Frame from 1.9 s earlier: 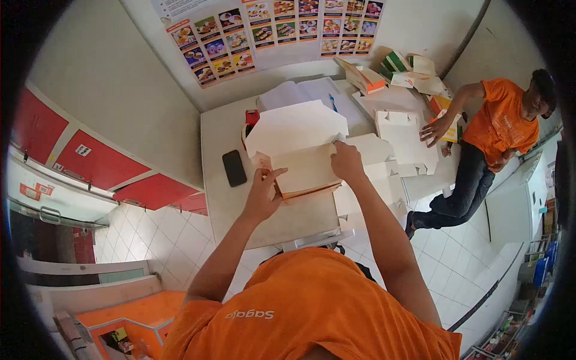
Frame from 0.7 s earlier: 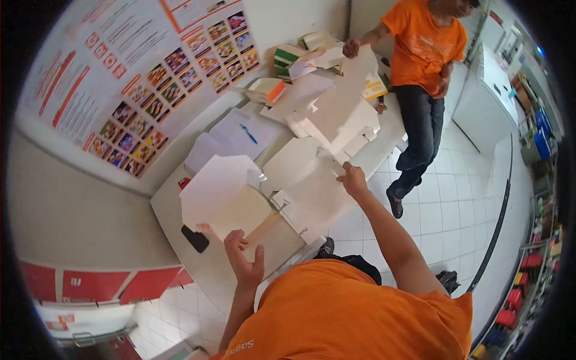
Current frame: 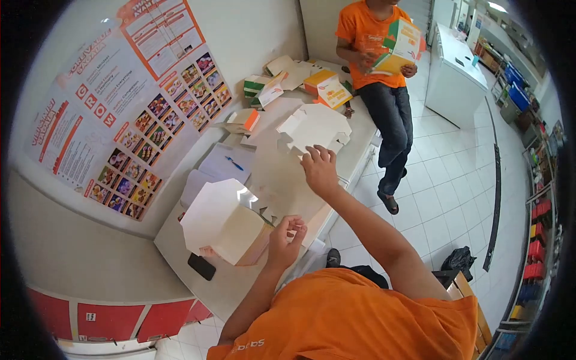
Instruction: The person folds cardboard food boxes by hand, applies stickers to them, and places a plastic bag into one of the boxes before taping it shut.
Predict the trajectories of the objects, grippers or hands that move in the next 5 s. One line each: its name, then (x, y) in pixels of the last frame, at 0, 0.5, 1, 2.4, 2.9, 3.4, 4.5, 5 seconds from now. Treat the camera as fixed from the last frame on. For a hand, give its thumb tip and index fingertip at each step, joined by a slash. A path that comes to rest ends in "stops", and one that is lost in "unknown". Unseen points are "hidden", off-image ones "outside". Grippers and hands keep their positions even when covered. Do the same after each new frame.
orange and green cardboard food box: (286, 180) (277, 230) (320, 290) (368, 327) (359, 332) (362, 329) (325, 316) (335, 341)
left hand: (304, 225)/(299, 218) (250, 247)/(258, 234) (300, 285)/(320, 280) (328, 321)/(341, 313) (331, 324)/(333, 298) (310, 317)/(322, 267) (328, 299)/(336, 289) (328, 334)/(341, 326)
right hand: (304, 157)/(307, 155) (289, 300)/(273, 279) (337, 321)/(339, 305) (347, 327)/(349, 314) (336, 347)/(342, 329) (373, 343)/(398, 321) (329, 328)/(334, 331) (347, 337)/(360, 325)

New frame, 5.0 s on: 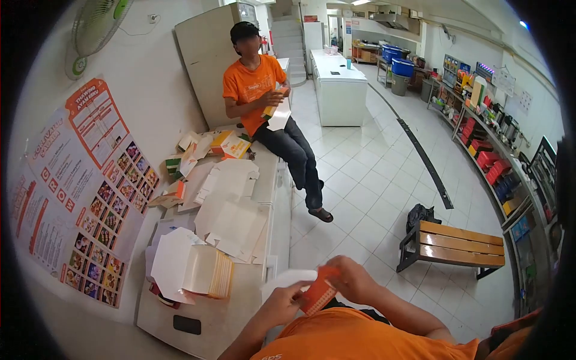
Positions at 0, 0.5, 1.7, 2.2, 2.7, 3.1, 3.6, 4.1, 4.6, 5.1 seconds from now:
orange and green cardboard food box: (311, 288) (290, 285) (207, 221) (185, 264) (184, 266) (184, 267) (189, 264) stops
orange and green cardboard food box: (232, 227) (232, 227) (232, 227) (232, 227) (232, 227) (232, 227) (231, 226) (233, 204) (248, 201) (255, 225)
left hand: (310, 299)/(315, 286) (314, 299)/(302, 271) (197, 276)/(174, 278) (200, 295)/(184, 290) (201, 295)/(189, 282) (201, 295)/(197, 287) (199, 281)/(191, 282) (213, 203)/(211, 202) (248, 195)/(254, 192) (257, 223)/(263, 218)
right hand: (322, 285)/(324, 269) (317, 291)/(323, 295) (210, 231)/(214, 228) (198, 246)/(197, 239) (197, 245)/(197, 239) (196, 246)/(196, 241) (237, 199)/(240, 186) (245, 220)/(227, 206) (263, 197)/(258, 183) (272, 233)/(266, 217)

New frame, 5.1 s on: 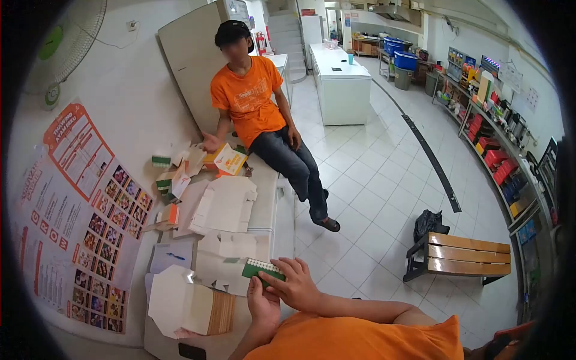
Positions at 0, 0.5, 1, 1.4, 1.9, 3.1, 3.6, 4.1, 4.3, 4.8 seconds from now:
orange and green cardboard food box: (252, 268) (274, 297) (297, 338) (285, 341) (269, 309) (285, 340) (279, 326) (245, 324) (241, 309) (178, 292)
left hand: (253, 275)/(260, 268) (275, 307)/(277, 300) (286, 342)/(271, 327) (277, 337)/(250, 318) (249, 323)/(250, 309) (288, 345)/(283, 334) (284, 340)/(254, 330) (263, 344)/(230, 329) (243, 335)/(210, 311) (202, 332)/(189, 327)
right hand: (270, 286)/(263, 271) (295, 323)/(290, 302) (295, 339)/(293, 327) (295, 347)/(288, 325) (296, 319)/(304, 297) (291, 326)/(297, 317) (286, 330)/(289, 330) (255, 316)/(244, 295) (231, 301)/(221, 278) (193, 285)/(193, 273)

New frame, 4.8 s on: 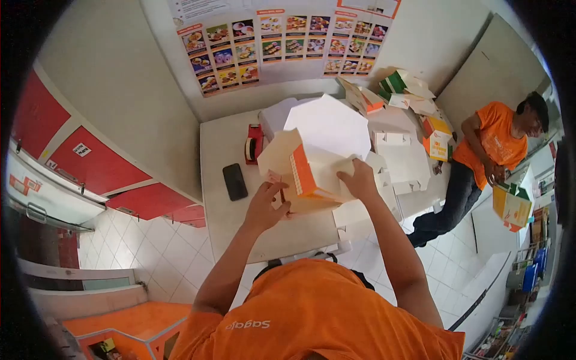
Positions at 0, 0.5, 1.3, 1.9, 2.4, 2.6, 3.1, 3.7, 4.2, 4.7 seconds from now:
orange and green cardboard food box: (322, 157) (309, 168) (313, 172) stops
orange and green cardboard food box: (373, 189) (373, 189) (363, 192) (400, 162) (427, 180) (419, 215) (384, 246) (322, 319) (320, 317) (319, 311)
left hand: (287, 202)/(285, 184) (286, 203)/(292, 183) (297, 221)/(292, 205) (391, 206)/(387, 192) (418, 186)/(417, 184) (413, 212)/(414, 210) (380, 262)/(384, 261) (335, 315)/(350, 293) (327, 306)/(340, 291) (321, 300)/(332, 279)
right hand: (339, 172)/(349, 165) (341, 167)/(344, 161) (386, 190)/(398, 187) (404, 182)/(410, 179) (417, 230)/(423, 212) (419, 243)/(434, 220) (371, 278)/(394, 264) (340, 318)/(344, 308) (320, 322)/(330, 312) (323, 318)/(331, 305)

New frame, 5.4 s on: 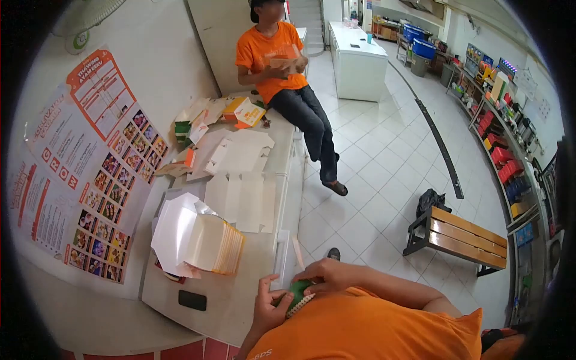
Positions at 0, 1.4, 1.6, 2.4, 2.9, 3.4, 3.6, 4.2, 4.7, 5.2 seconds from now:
orange and green cardboard food box: (300, 292) (263, 242) (256, 241) (292, 270) (285, 277) (274, 250) (260, 241) (183, 202) (187, 235) (189, 241)
left hand: (290, 292)/(278, 276) (259, 233)/(261, 223) (271, 235)/(270, 225) (296, 276)/(295, 270) (299, 287)/(286, 263) (297, 270)/(270, 248) (283, 252)/(249, 234) (195, 261)/(173, 263) (200, 269)/(186, 266) (203, 272)/(199, 262)
right hand: (308, 295)/(295, 278) (292, 252)/(298, 242) (288, 235)/(290, 226) (305, 260)/(303, 244) (310, 287)/(308, 285) (277, 237)/(271, 222) (267, 232)/(260, 222) (201, 209)/(197, 197) (205, 215)/(201, 206) (204, 212)/(202, 208)

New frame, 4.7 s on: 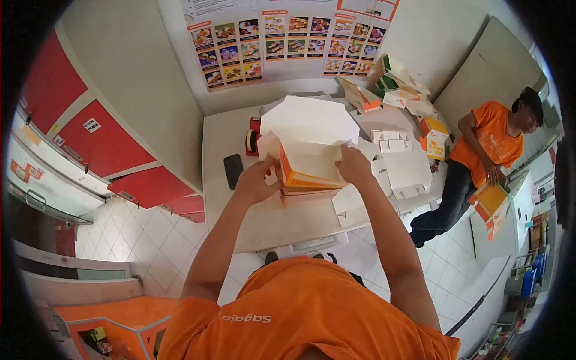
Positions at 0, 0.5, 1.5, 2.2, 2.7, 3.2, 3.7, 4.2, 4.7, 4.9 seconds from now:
orange and green cardboard food box: (362, 189) (362, 189) (358, 182) (381, 180) (380, 179) (378, 175) (443, 173) (404, 206) (357, 293) (341, 285)
left hand: (282, 180)/(276, 163) (280, 185)/(290, 178) (359, 218)/(362, 202) (391, 181)/(387, 182) (379, 162)/(371, 168) (367, 158)/(362, 156) (423, 170)/(419, 166) (394, 234)/(399, 234) (330, 277)/(335, 273) (322, 279)/(330, 269)
right hand: (338, 159)/(344, 150) (339, 155)/(342, 151) (378, 184)/(390, 168) (393, 181)/(392, 181) (393, 187)/(398, 181) (397, 189)/(402, 184) (409, 215)/(425, 195) (397, 243)/(409, 229) (348, 296)/(360, 282) (329, 295)/(339, 284)

